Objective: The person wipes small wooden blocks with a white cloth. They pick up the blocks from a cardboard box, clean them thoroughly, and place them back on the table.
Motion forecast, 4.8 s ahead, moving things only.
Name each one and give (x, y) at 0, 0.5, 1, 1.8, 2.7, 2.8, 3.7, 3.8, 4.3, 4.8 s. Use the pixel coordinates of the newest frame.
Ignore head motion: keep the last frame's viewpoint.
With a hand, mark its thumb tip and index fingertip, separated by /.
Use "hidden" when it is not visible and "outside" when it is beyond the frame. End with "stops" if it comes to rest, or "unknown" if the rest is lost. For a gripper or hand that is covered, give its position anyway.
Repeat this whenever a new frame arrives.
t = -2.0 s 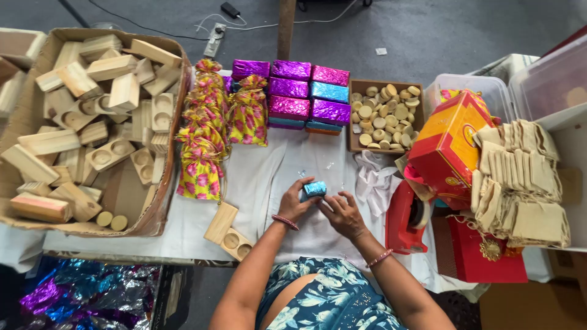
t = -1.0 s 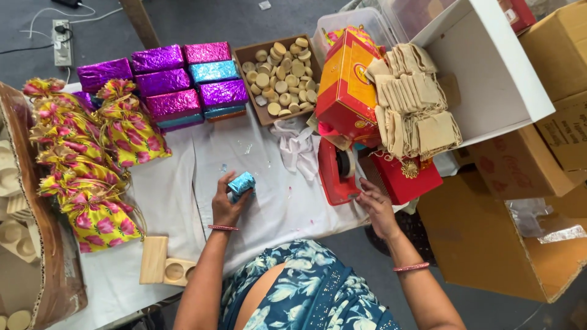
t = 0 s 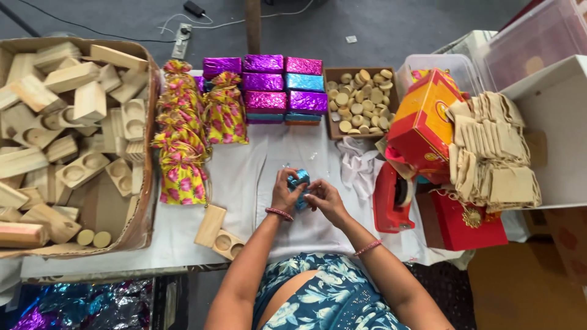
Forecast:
blue foil-wrapped box: (299, 186) (299, 191) (303, 190) (306, 198) (289, 143) (302, 108) (302, 60) stops
white cloth: (358, 165) (358, 165) (358, 165) (358, 165) (358, 165) (358, 165) (358, 165) (358, 165) (349, 157) (324, 174)
left hand: (303, 184)/(295, 175) (305, 188)/(297, 183) (307, 193)/(299, 182) (298, 189)/(289, 175) (283, 189)/(267, 180) (289, 191)/(279, 182) (302, 203)/(292, 193) (300, 202)/(291, 191) (277, 201)/(272, 194) (135, 168)/(119, 166)
right hand: (306, 196)/(305, 191) (303, 193)/(310, 193) (309, 195)/(321, 192) (322, 188)/(318, 178) (301, 158)/(301, 133) (315, 121)/(314, 99) (311, 90)/(317, 73) (303, 142)/(304, 129) (340, 161)/(337, 158) (331, 168)/(330, 165)

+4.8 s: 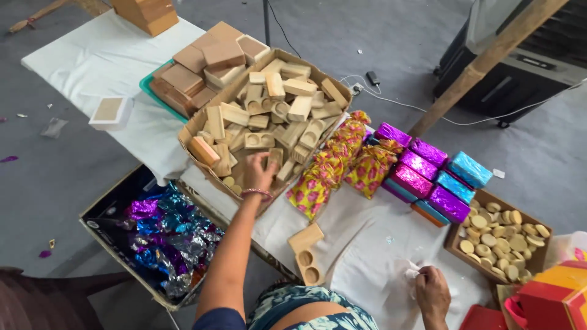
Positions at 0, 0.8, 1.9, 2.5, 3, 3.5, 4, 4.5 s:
white cloth: (413, 275) (412, 276) (436, 248) (405, 267) (398, 260) (367, 248) (360, 259) (376, 252)
wooden block with swivel lid: (204, 151) (232, 145) (385, 260) (391, 262) (375, 250) (365, 232) (372, 227) (377, 233)
left hand: (275, 164)/(267, 156) (240, 150)/(231, 128) (379, 240)/(391, 259) (380, 244)/(386, 243) (368, 237)/(374, 233) (352, 213)/(374, 228) (368, 219)/(373, 209) (370, 224)/(376, 217)
right hand: (421, 274)/(420, 271) (402, 284)/(408, 267) (436, 241)/(452, 237) (387, 282)/(392, 260) (377, 276)/(378, 266) (353, 261)/(357, 249) (361, 256)/(362, 246) (377, 244)/(382, 234)

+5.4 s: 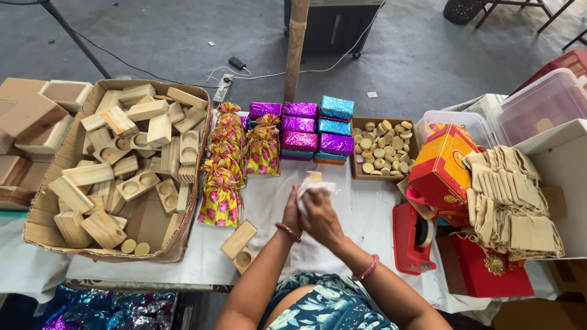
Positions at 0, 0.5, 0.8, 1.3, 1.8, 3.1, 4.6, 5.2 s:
white cloth: (315, 192) (321, 195) (330, 196) (317, 208) (316, 200) (313, 205) (335, 167) (323, 186)
wooden block with swivel lid: (310, 188) (307, 197) (315, 207) (297, 187) (307, 182) (303, 181) (312, 210) (302, 210)
left hand: (295, 186)/(314, 184) (295, 189)/(303, 185) (313, 200)/(317, 202) (289, 181)/(290, 184) (301, 192)/(313, 189) (287, 180)/(312, 182) (305, 194)/(319, 197) (290, 193)/(309, 195)
right hand: (302, 212)/(303, 198) (322, 206)/(320, 198) (325, 198)/(321, 197) (309, 229)/(307, 218) (303, 227)/(306, 205) (313, 227)/(308, 216) (329, 179)/(329, 168) (331, 196)/(326, 188)

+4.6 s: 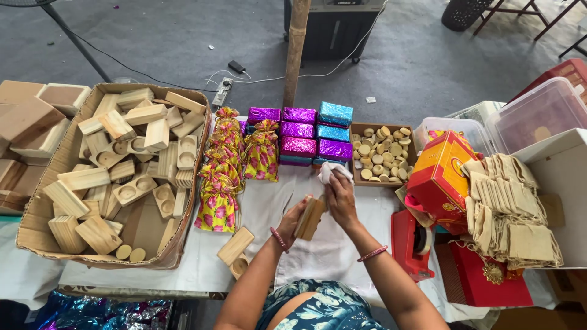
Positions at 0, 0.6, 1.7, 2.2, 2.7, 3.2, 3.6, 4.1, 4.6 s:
white cloth: (334, 172) (322, 191) (314, 193) (320, 195) (314, 192) (318, 189) (330, 196) (325, 209) (322, 202)
wooden block with swivel lid: (311, 215) (301, 215) (308, 204) (313, 195) (309, 189) (304, 214) (303, 212) (312, 205) (309, 203)
left hand: (304, 199)/(318, 202) (289, 198)/(307, 199) (306, 203)/(307, 191) (312, 206)/(309, 189) (296, 196)/(311, 192) (294, 194)/(317, 195) (289, 196)/(310, 201) (297, 194)/(289, 186) (304, 197)/(306, 186)
right hand: (328, 184)/(328, 173) (330, 201)/(325, 193) (317, 204)/(315, 194) (324, 207)/(319, 198) (309, 216)/(307, 203) (305, 215)/(308, 198) (329, 214)/(325, 204) (312, 215)/(309, 206) (310, 216)/(310, 208)

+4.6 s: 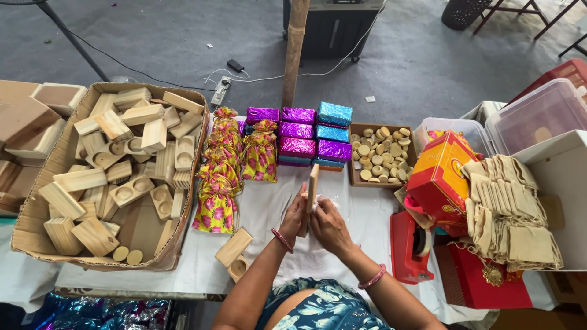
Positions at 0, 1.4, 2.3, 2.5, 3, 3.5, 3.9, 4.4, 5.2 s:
white cloth: (322, 202) (329, 176) (317, 216) (326, 205) (312, 232) (325, 191) (332, 197) (314, 222) (309, 203)
wooden block with swivel lid: (309, 202) (316, 235) (308, 194) (309, 197) (304, 193) (312, 213) (314, 213) (297, 195) (301, 186)
left hand: (304, 196)/(306, 184) (316, 211)/(327, 207) (303, 194)/(314, 193) (308, 196)/(316, 197) (297, 195)/(303, 187) (307, 203)/(319, 201) (309, 205)/(320, 199) (291, 190)/(299, 186) (291, 189)/(302, 187)
right hand: (310, 216)/(310, 207) (309, 207)/(315, 195) (317, 212)/(322, 207) (317, 220)/(314, 216) (311, 230)/(311, 225) (323, 203)/(322, 188) (335, 201)/(330, 191) (306, 226)/(307, 218) (298, 226)/(299, 204)

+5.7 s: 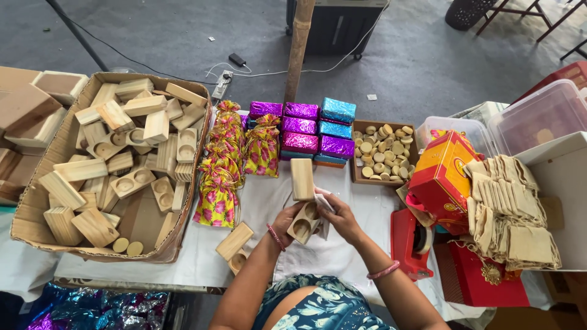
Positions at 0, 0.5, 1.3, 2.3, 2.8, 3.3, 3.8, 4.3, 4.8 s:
white cloth: (324, 206) (332, 174) (337, 186) (304, 211) (299, 215) (317, 199) (304, 212) (309, 214) (317, 187)
wooden block with swivel lid: (304, 209) (316, 230) (316, 235) (293, 185) (292, 188) (303, 195) (291, 186) (291, 192) (308, 206)
left hand: (303, 201)/(316, 204) (318, 217)/(325, 216) (318, 226)/(325, 225) (288, 190)/(291, 185) (286, 191)/(293, 185) (299, 198)/(303, 187) (289, 191)/(291, 187) (290, 190)/(295, 190) (313, 203)/(317, 199)
right hand: (320, 207)/(318, 190) (318, 199)/(317, 179) (337, 174)/(329, 180) (303, 214)/(300, 201) (296, 232)/(295, 210) (316, 212)/(308, 200) (304, 236)/(299, 217) (306, 228)/(307, 208) (319, 195)/(314, 187)

